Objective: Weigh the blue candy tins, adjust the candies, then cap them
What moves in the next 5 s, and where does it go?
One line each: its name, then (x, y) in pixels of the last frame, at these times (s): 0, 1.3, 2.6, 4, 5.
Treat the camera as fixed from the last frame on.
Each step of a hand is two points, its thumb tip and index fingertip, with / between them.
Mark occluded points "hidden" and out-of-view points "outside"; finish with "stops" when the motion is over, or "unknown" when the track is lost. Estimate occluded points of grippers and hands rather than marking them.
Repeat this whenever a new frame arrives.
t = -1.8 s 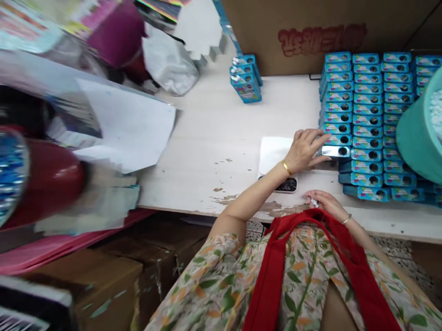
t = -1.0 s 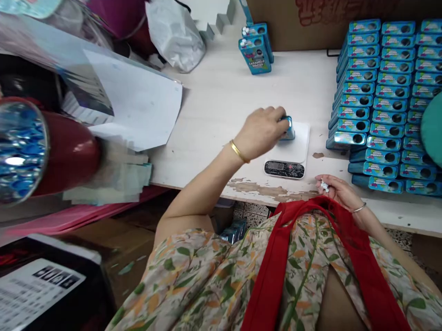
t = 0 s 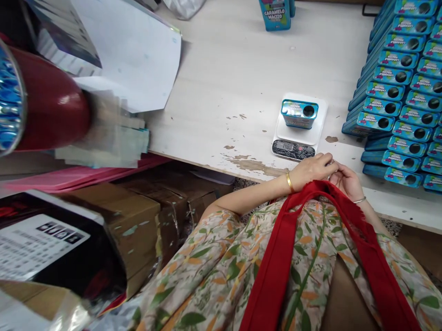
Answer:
left hand: (332, 172)/(331, 169) (329, 160)/(334, 156) (295, 111)/(299, 104) (331, 162)/(333, 149) (310, 113)/(312, 105)
right hand: (333, 163)/(330, 159) (334, 152)/(329, 148) (330, 159)/(322, 155) (341, 150)/(328, 151) (336, 153)/(322, 154)

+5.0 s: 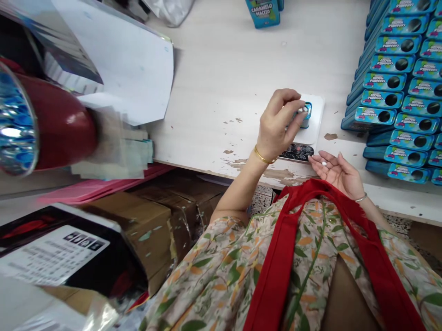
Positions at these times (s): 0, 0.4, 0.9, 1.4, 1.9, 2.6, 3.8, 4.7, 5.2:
blue candy tin: (304, 113) (304, 113) (304, 113) (316, 128) (363, 131) stops
blue candy tin: (263, 12) (263, 12) (263, 12) (263, 12) (263, 12) (294, 100) (293, 108) stops
handful of white candies: (325, 164) (333, 167) (334, 167) hidden hidden hidden hidden hidden hidden
left hand: (303, 113)/(305, 104) (254, 115)/(257, 95) (264, 105)/(266, 100) (316, 137)/(318, 116) (340, 77)/(335, 44) (292, 100)/(287, 98) (306, 127)/(307, 128) (298, 133)/(306, 100) (258, 130)/(255, 120)
right hand: (335, 151)/(321, 153) (332, 161)/(329, 159) (333, 161)/(329, 158) (330, 161)/(327, 160) (332, 162)/(326, 161) (330, 163)/(329, 166) (326, 169)/(323, 163) outside unknown

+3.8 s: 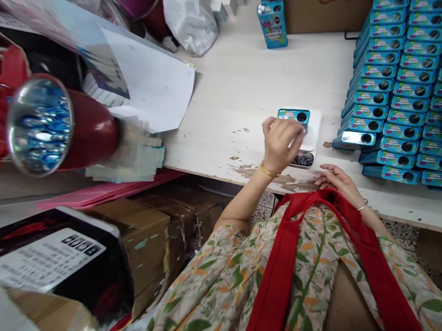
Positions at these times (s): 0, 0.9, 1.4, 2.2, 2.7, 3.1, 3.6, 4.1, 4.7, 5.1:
handful of white candies: hidden hidden hidden (303, 111) (305, 99) (314, 103) (295, 106) (301, 102) (296, 101) (303, 111)
left hand: (305, 132)/(306, 133) (299, 138)/(306, 109) (263, 137)/(260, 128) (264, 158)/(259, 150) stops
right hand: (324, 171)/(321, 167) outside unknown

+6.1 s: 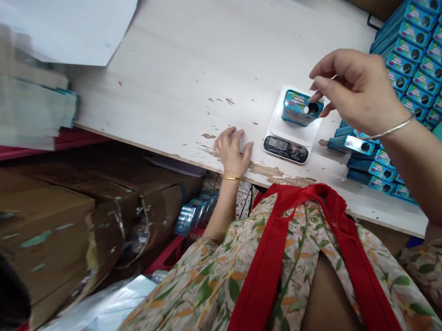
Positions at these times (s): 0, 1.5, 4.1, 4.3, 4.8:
handful of white candies: hidden hidden (395, 105) (321, 106) (326, 175)
left hand: (253, 142)/(244, 131) (228, 73)/(234, 72) (253, 130)/(255, 131) (254, 133)/(256, 134) (252, 125)/(254, 127)
right hand: (319, 87)/(314, 89) (341, 194)/(339, 186) (371, 111)/(368, 111) (318, 110)/(317, 107) (328, 170)/(326, 174)

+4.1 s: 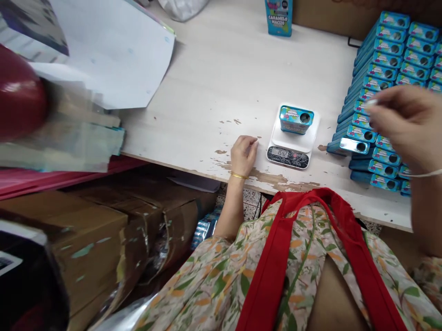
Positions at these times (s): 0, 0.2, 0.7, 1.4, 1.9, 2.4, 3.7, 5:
blue candy tin: (296, 120) (296, 120) (296, 120) (294, 122) (348, 159) stops
blue candy tin: (279, 17) (279, 17) (279, 17) (279, 17) (279, 17) (279, 17) (287, 33) (304, 126)
handful of white candies: (372, 103) (311, 113) (325, 174) (329, 186) (330, 187) (330, 187) hidden hidden
left hand: (256, 142)/(258, 142) (257, 145)/(259, 145) (254, 137)/(256, 139) (291, 130)/(289, 103) (276, 122)/(273, 92) (289, 125)/(286, 96) (289, 47)/(281, 26) (256, 146)/(255, 141)
right hand: (352, 111)/(349, 111) (308, 116)/(307, 114) (326, 169)/(325, 175) (328, 180)/(326, 184) (329, 180)/(326, 184) (328, 180)/(326, 184) (326, 184)/(322, 187) (322, 151)/(324, 153)

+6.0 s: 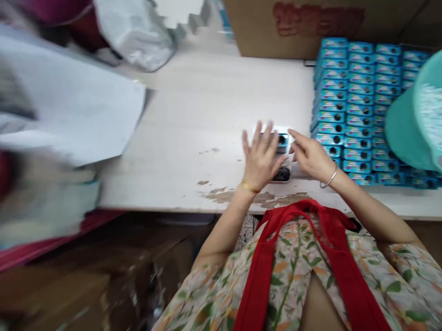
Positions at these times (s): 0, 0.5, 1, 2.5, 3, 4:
handful of white candies: hidden hidden (423, 112) (283, 122) (284, 129) (286, 171)
left hand: (284, 159)/(279, 132) (236, 161)/(233, 144) (243, 164)/(243, 150) (240, 176)/(242, 173) (239, 173)/(240, 169) (270, 153)/(268, 140)
right hand: (288, 148)/(277, 137) (409, 98)/(430, 95) (425, 102)/(428, 107) (268, 134)/(275, 134) (282, 129)/(283, 131) (288, 158)/(279, 162)

